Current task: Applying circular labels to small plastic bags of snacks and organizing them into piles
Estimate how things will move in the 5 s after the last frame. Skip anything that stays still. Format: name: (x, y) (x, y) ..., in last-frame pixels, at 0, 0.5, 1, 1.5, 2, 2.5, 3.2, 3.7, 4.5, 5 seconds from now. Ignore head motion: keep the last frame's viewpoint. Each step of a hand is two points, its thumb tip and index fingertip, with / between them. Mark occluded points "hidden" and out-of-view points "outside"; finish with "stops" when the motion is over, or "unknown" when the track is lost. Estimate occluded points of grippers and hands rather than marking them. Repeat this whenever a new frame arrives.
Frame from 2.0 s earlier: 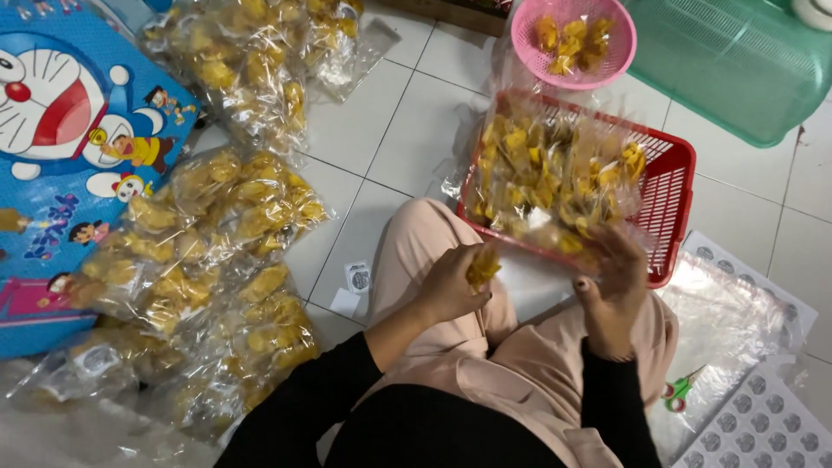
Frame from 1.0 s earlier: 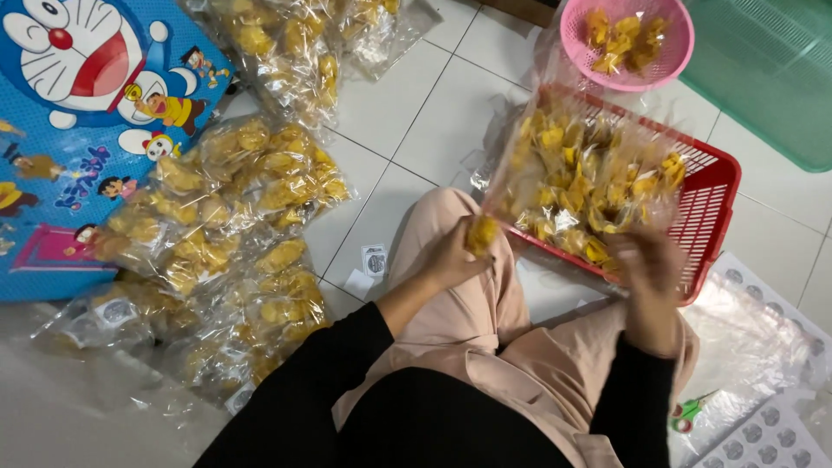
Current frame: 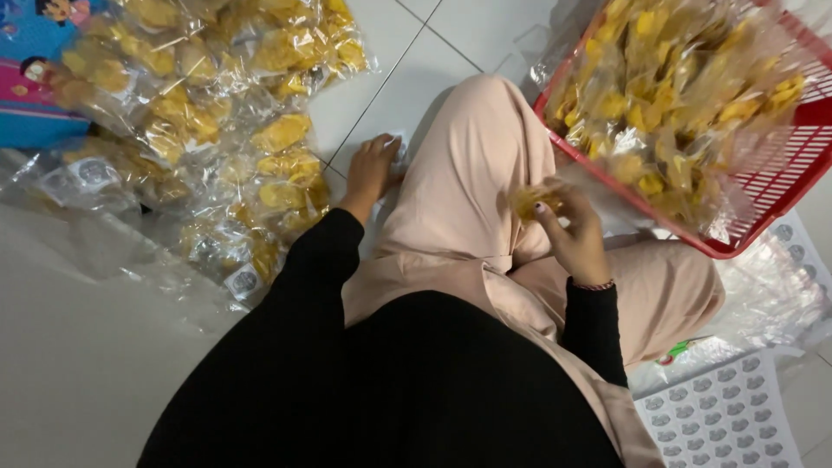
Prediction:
small clear bag of yellow chips: (533, 203) (509, 209) (516, 192) (533, 197) (563, 174) (565, 155) (524, 131) (526, 127) stops
white paper label with round logo: (397, 146) (397, 146) (416, 111) (565, 134) (574, 111) (616, 100) (809, 160) (656, 175) (647, 159) (642, 170)
left hand: (403, 175)/(400, 144) (404, 136)/(402, 122) (412, 98)/(415, 89) (539, 154)/(556, 145) (541, 135)/(582, 67) (568, 191)/(566, 104) (524, 143)/(544, 89) (515, 141)/(541, 90) (507, 134)/(538, 87) (518, 137)/(539, 69)
right hand: (538, 205)/(544, 189) (508, 208)/(515, 182) (522, 195)/(525, 180) (585, 182)/(556, 191) (607, 166)/(583, 142) (601, 148)/(613, 107) (808, 180)/outside (676, 190)/(692, 172) (676, 173)/(670, 169) (654, 190)/(672, 164)

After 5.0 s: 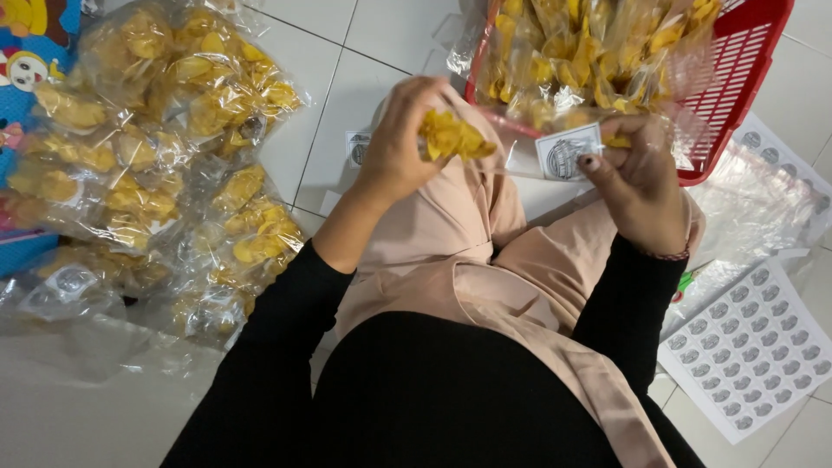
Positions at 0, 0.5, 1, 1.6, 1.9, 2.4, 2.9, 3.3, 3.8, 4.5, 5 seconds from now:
small clear bag of yellow chips: (458, 138) (469, 140) (469, 141) (468, 142) (469, 142) (470, 141) (470, 144) (474, 150) (452, 126) (500, 157) (783, 110)
white paper label with round logo: (569, 153) (559, 157) (532, 157) (524, 160) (522, 161) (518, 159) (514, 163) (510, 167) (461, 137) (513, 170) (794, 121)
left hand: (453, 147)/(445, 85) (457, 154)/(455, 101) (466, 158)/(459, 106) (469, 157)/(460, 110) (479, 163)/(471, 114) (481, 163)/(473, 119) (483, 165)/(475, 120) (488, 174)/(482, 130) (458, 140)/(448, 104) (486, 171)/(489, 145) (480, 158)/(484, 149)
right hand: (589, 166)/(597, 137) (570, 166)/(584, 156) (542, 164)/(550, 156) (544, 161)/(547, 151) (536, 164)/(542, 145) (546, 159)/(550, 149) (540, 164)/(546, 152) (542, 153)/(549, 153) (594, 164)/(596, 162) (547, 186)/(540, 172) (817, 139)/(812, 130)

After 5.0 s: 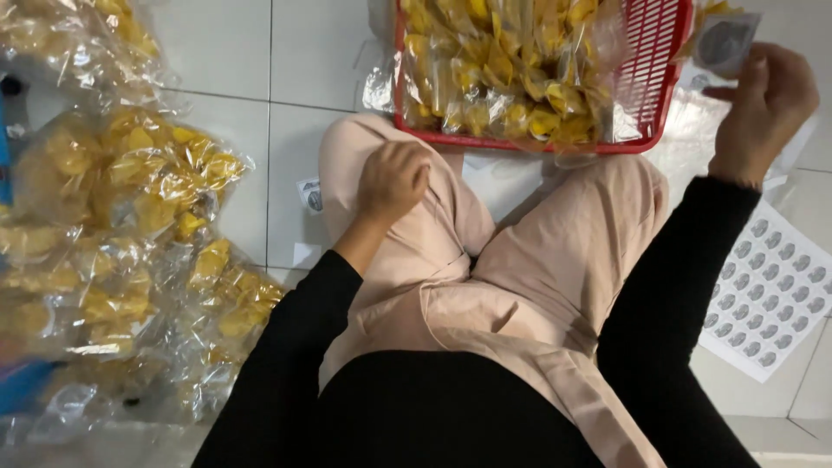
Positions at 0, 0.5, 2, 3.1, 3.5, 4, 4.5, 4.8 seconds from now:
small clear bag of yellow chips: hidden hidden hidden hidden hidden hidden (699, 73) (569, 111)
left hand: (419, 159)/(421, 149) (433, 163)/(432, 140) (533, 149)/(538, 142) (550, 153)/(547, 147) (520, 120)/(527, 116) (538, 122)/(546, 114) (546, 109)/(554, 91) (528, 196)/(510, 125)
right hand: (753, 56)/(747, 47) (631, 38)/(630, 28) unknown

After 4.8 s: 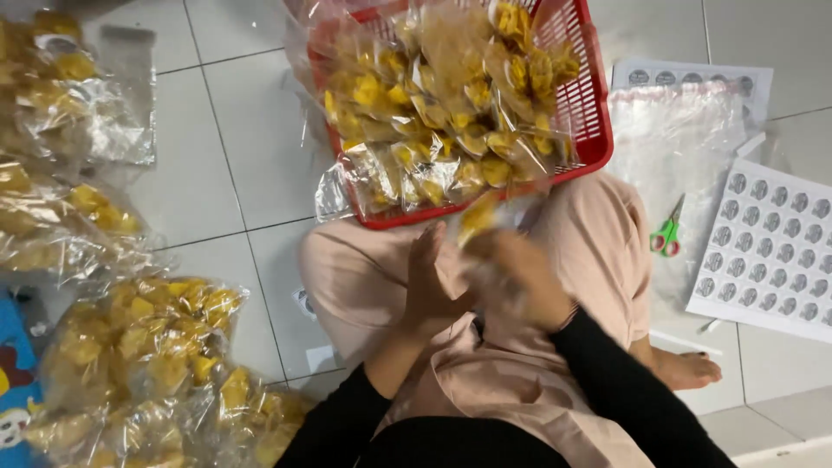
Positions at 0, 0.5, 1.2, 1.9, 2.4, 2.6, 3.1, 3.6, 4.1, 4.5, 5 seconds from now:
small clear bag of yellow chips: (478, 218) (412, 278) (450, 333) (441, 320) (458, 295) (455, 298) (451, 290) (445, 277) (402, 350) (408, 322) (382, 325)
white paper label with round logo: (306, 303) (306, 303) (306, 303) (306, 303) (306, 303) (306, 303) (294, 300) (283, 297) (346, 358) (369, 389) (408, 433)
left hand: (484, 281)/(443, 228) (433, 275)/(399, 233) (460, 354)/(456, 320) (456, 341)/(446, 293) (327, 274)/(319, 259) (333, 288)/(326, 260) (324, 277)/(322, 266) (299, 289)/(258, 280) (373, 304)/(358, 288) (361, 305)/(340, 290) (396, 328)/(358, 317)
right hand: (478, 273)/(474, 248) (492, 278)/(494, 273) (565, 296)/(559, 297) (486, 354)/(474, 317) (471, 292)/(476, 288) (460, 296)/(465, 290) (458, 287)/(459, 278) (457, 267)/(457, 264) (424, 345)/(424, 346) (426, 324)/(429, 312) (519, 345)/(466, 308)

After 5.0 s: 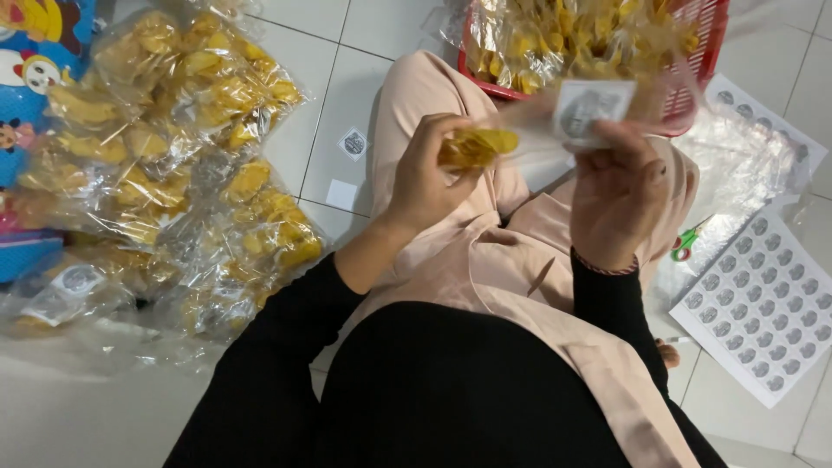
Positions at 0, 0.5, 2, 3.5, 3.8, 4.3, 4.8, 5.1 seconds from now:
small clear bag of yellow chips: (478, 148) (474, 156) (472, 132) (474, 134) stops
white paper label with round logo: (591, 112) (751, 94) (542, 138) (530, 144) (523, 148) (519, 147) stops
left hand: (482, 165)/(469, 121) (470, 185)/(462, 136) (473, 157)/(461, 102) (483, 132)/(476, 98) (487, 140)/(477, 105) (473, 135)/(470, 110) (479, 138)/(472, 109) (480, 140)/(473, 112)
right hand: (652, 162)/(606, 123) (750, 117)/(784, 100) (567, 161)/(576, 130) (554, 146)/(565, 139) (540, 156)/(559, 140) (540, 147)/(555, 139) (541, 145)/(549, 137) (532, 151)/(544, 134)

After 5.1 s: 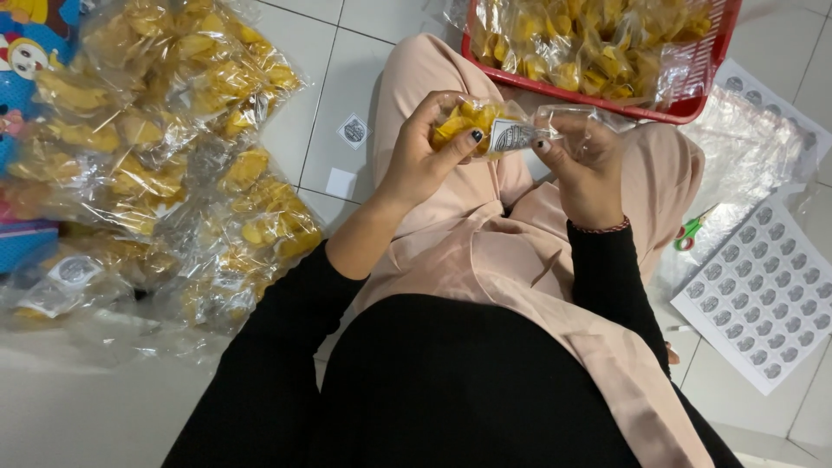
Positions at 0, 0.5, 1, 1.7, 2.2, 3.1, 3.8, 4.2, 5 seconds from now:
small clear bag of yellow chips: (471, 127) (474, 134) (476, 134) (483, 136) (483, 138) (478, 140) (476, 144) (482, 138) (643, 107)
white paper label with round logo: (512, 135) (510, 138) (510, 139) (514, 143) (521, 140) (511, 145) (508, 152) (506, 145) (677, 116)
left hand: (478, 129)/(472, 99) (467, 127)/(471, 106) (454, 111)/(480, 105) (465, 119)/(480, 103) (460, 122)/(483, 97) (487, 150)/(493, 108) (500, 176)/(493, 119) (482, 156)/(483, 117) (508, 135)/(517, 118)
right hand: (533, 140)/(545, 122) (525, 140)/(540, 129) (529, 137)/(537, 128) (536, 138)/(558, 115) (542, 133)/(561, 119) (532, 135)/(551, 131) (528, 152)/(549, 139) (607, 154)/(630, 152) (709, 123)/(704, 115)

